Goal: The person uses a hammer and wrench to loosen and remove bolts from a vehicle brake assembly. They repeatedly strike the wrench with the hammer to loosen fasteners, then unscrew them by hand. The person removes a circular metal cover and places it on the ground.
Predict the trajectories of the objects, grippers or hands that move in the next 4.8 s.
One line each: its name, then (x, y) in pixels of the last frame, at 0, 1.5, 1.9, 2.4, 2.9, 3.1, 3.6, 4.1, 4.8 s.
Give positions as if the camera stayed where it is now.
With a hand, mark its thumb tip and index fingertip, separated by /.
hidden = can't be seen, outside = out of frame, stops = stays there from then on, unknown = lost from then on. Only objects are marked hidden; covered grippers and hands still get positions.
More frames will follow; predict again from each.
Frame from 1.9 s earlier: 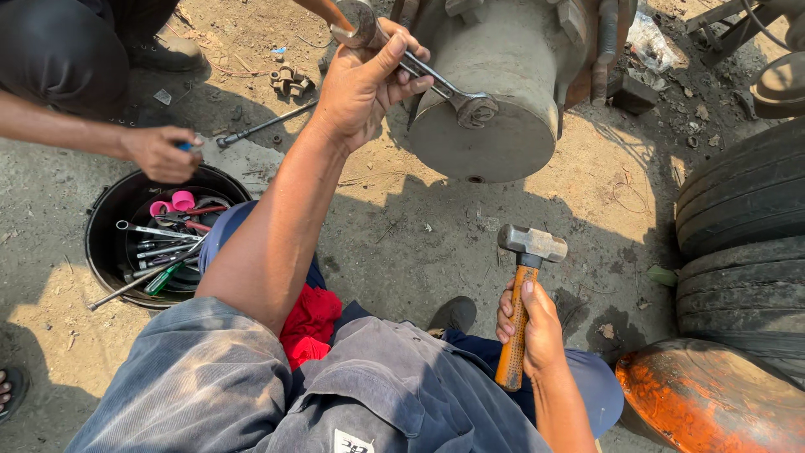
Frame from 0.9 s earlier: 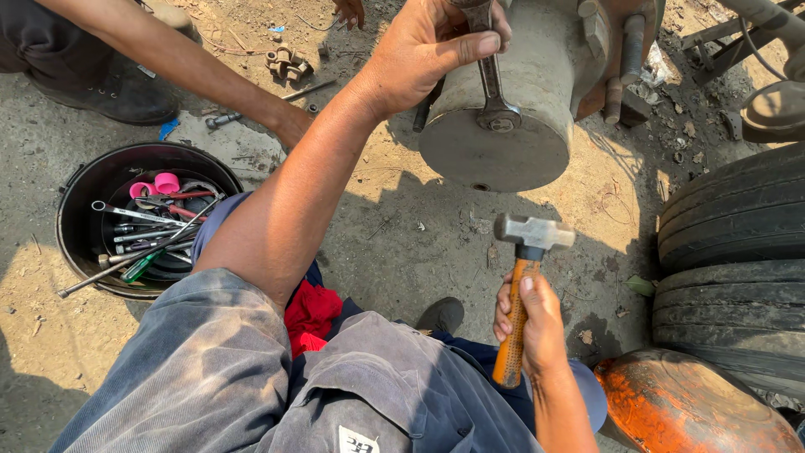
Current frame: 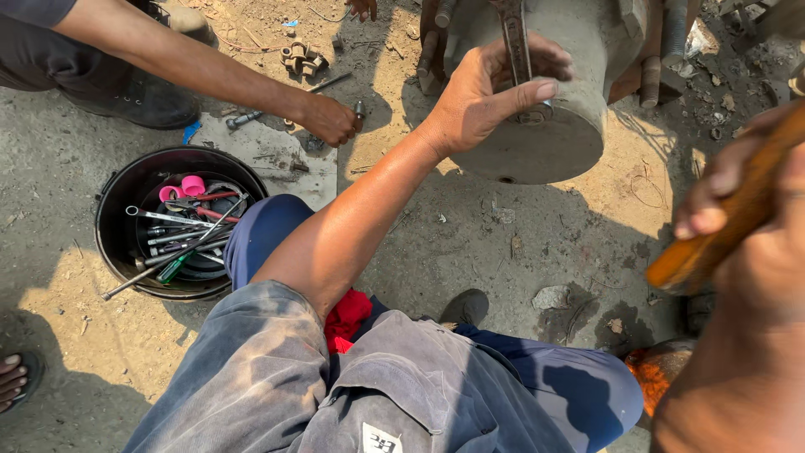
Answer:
small sledge hammer with orange handle: (767, 170) (606, 21) (754, 77) outside (522, 142) (513, 253) (413, 289) (399, 298) (399, 298)
large steel combination wrench: (516, 48) (491, 53) (474, 53) (459, 63) (422, 78) (437, 85) (429, 90) (473, 151) (615, 114)
round metal cover plate: (528, 146) (528, 146) (528, 146) (528, 146) (528, 146) (528, 146) (528, 146) (528, 146) (491, 137)
steel hex bolt: (532, 117) (532, 117) (532, 117) (532, 117) (532, 117) (532, 117) (518, 119) (498, 97) (511, 105)
left hand: (546, 94)/(553, 70) (512, 71)/(515, 84) (506, 72)/(512, 84) (494, 73)/(498, 88) (466, 88)/(473, 82) (420, 79)/(432, 66) (388, 79)/(367, 66) (460, 190)/(444, 179) (429, 124)/(425, 129)
right hand: (766, 162)/(717, 159) (588, 45)/(594, 61) outside outside/(626, 14) (516, 150)/(518, 149) (505, 250)/(499, 247) (406, 283)/(402, 294) (482, 211)/(457, 197) (713, 117)/(718, 112)

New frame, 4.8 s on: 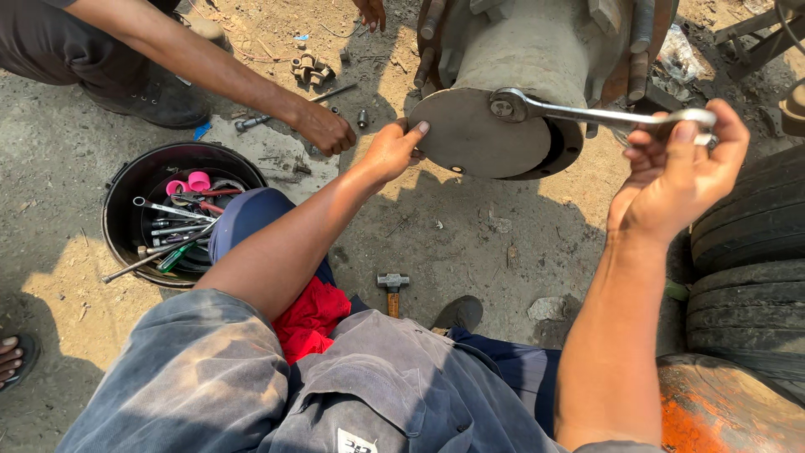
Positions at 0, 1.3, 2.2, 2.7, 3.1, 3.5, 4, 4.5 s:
large steel combination wrench: (597, 116) (573, 96) (594, 109) (500, 174) (595, 128) (433, 139) (575, 161) (438, 147)
left hand: (426, 127)/(422, 133) (406, 128)/(412, 129) (398, 121)/(402, 123) (344, 93)/(354, 99) (421, 142)/(418, 140) (340, 104)/(350, 104) (414, 133)/(413, 128) (357, 98)/(359, 97)
right hand: (687, 118)/(692, 114) (588, 81)/(623, 52) (625, 118)/(655, 96) (468, 227)/(457, 213) (648, 136)/(678, 117) (355, 176)/(369, 147) (625, 206)/(628, 187) (404, 183)/(389, 164)

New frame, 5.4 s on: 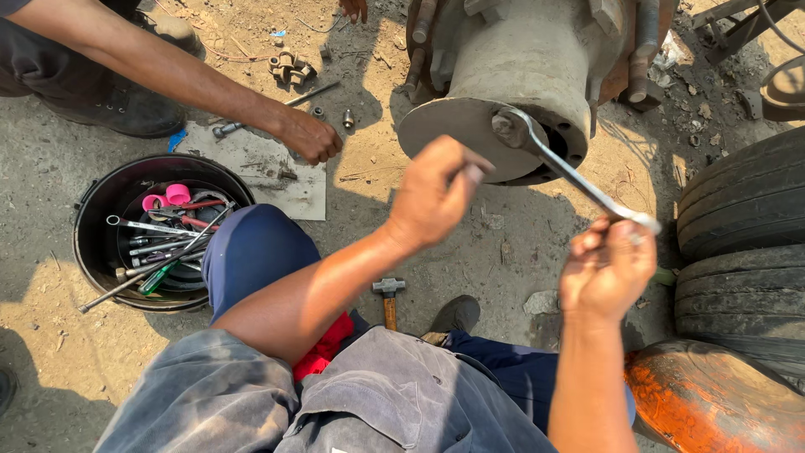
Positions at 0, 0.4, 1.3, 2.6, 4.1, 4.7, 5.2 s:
large steel combination wrench: (576, 179) (435, 109) (487, 89) (473, 180) (536, 112) (485, 177) (602, 156)
round metal cover plate: (472, 140) (472, 140) (472, 140) (472, 140) (489, 139) (479, 144) (475, 139)
steel hex bolt: (502, 125) hidden hidden (486, 125) (529, 112) (515, 119) (502, 124)
left hand: (466, 174)/(471, 162) (301, 73)/(304, 64) (336, 109)/(341, 104) (324, 107)/(333, 110) (424, 142)/(419, 124) (365, 115)/(374, 118) (406, 145)/(409, 134)
right hand: (624, 217)/(616, 215) (427, 130)/(411, 107) (491, 117)/(469, 92) (433, 234)/(423, 217) (521, 162)/(538, 134) (438, 208)/(430, 198) (643, 172)/(663, 173)

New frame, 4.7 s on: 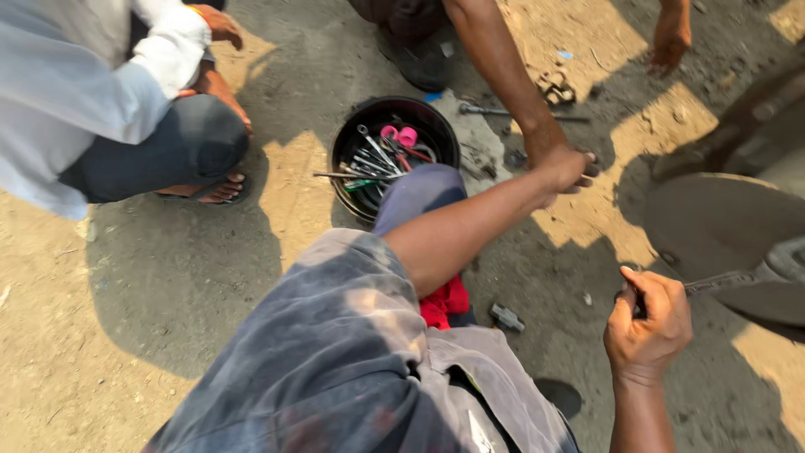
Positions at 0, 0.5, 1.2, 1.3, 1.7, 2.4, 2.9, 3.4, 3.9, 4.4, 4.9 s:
large steel combination wrench: (714, 283) outside (608, 265) (605, 313) (681, 272) (673, 301) (619, 364) (543, 351) (559, 358) (521, 340) (521, 300)
round metal cover plate: (736, 245) (726, 240) (715, 237) (715, 237) (713, 228) (680, 247) (558, 241) (526, 233) (533, 259) (548, 285) (541, 251)
steel hex bolt: (794, 252) (771, 248) (764, 237) (764, 237) (761, 232) (730, 285) (599, 335) (518, 338) (531, 345) hidden hidden
left hand: (605, 154)/(611, 162) (629, 203)/(640, 195) (619, 210)/(613, 229) (649, 228)/(642, 250) (670, 209)/(669, 173) (641, 214)/(632, 197) (572, 232)/(575, 220) (546, 226)/(542, 217) (539, 252)/(545, 249) (567, 281)/(568, 281) (550, 251)/(556, 245)
right hand: (629, 279)/(628, 264) outside (579, 279)/(591, 269) (577, 299)/(592, 308) (804, 269)/(717, 237) (762, 294)/(698, 288) (590, 342)/(592, 358) (526, 340)/(536, 349) (541, 345)/(547, 356) (503, 330)/(511, 339) (501, 286)/(507, 285)

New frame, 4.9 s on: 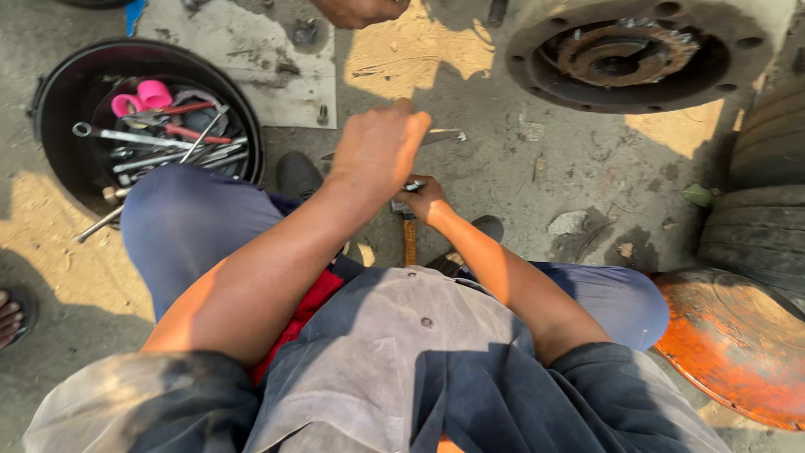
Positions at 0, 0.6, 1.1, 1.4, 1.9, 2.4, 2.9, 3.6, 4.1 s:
large steel combination wrench: (413, 186) (465, 163) (389, 88) (389, 14) hidden hidden hidden hidden hidden
round metal cover plate: (400, 142) (368, 151) (368, 140) (387, 159) (436, 202) (535, 186) stops
red cloth rag: (302, 317) (302, 317) (302, 317) (302, 317) (302, 317) (302, 317) (307, 309) (514, 191) (482, 238)
left hand: (408, 146)/(409, 136) (364, 142)/(367, 141) (368, 127)/(370, 127) (387, 144)/(389, 143) (431, 186)/(433, 172) (431, 192)/(438, 157) (294, 367)/(307, 333) (480, 206)/(480, 126) (466, 168)/(521, 148)
right hand: (387, 189)/(392, 182) (450, 163)/(445, 164) (398, 115)/(378, 95) (423, 155)/(444, 110) (444, 204)/(454, 196) (459, 208)/(470, 190) (427, 197)/(429, 176) (494, 220)/(486, 181) (477, 305)/(484, 241)

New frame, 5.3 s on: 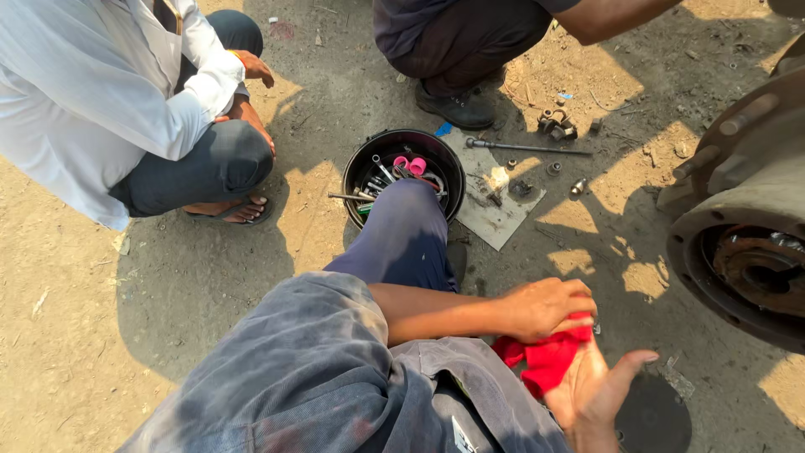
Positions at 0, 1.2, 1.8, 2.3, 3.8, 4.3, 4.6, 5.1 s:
red cloth rag: (547, 352) (557, 340) (559, 334) (571, 345) (426, 312) (456, 312) stops
left hand: (590, 327)/(594, 312) (556, 323)/(577, 277) (418, 149)/(390, 74) (539, 391)/(602, 334) (386, 297)/(410, 294) unknown
right hand: (655, 349)/(562, 299) (604, 336)/(573, 313) (597, 318)/(562, 294) (639, 361)/(574, 301) (525, 347)/(531, 319) (566, 385)/(562, 354) unknown

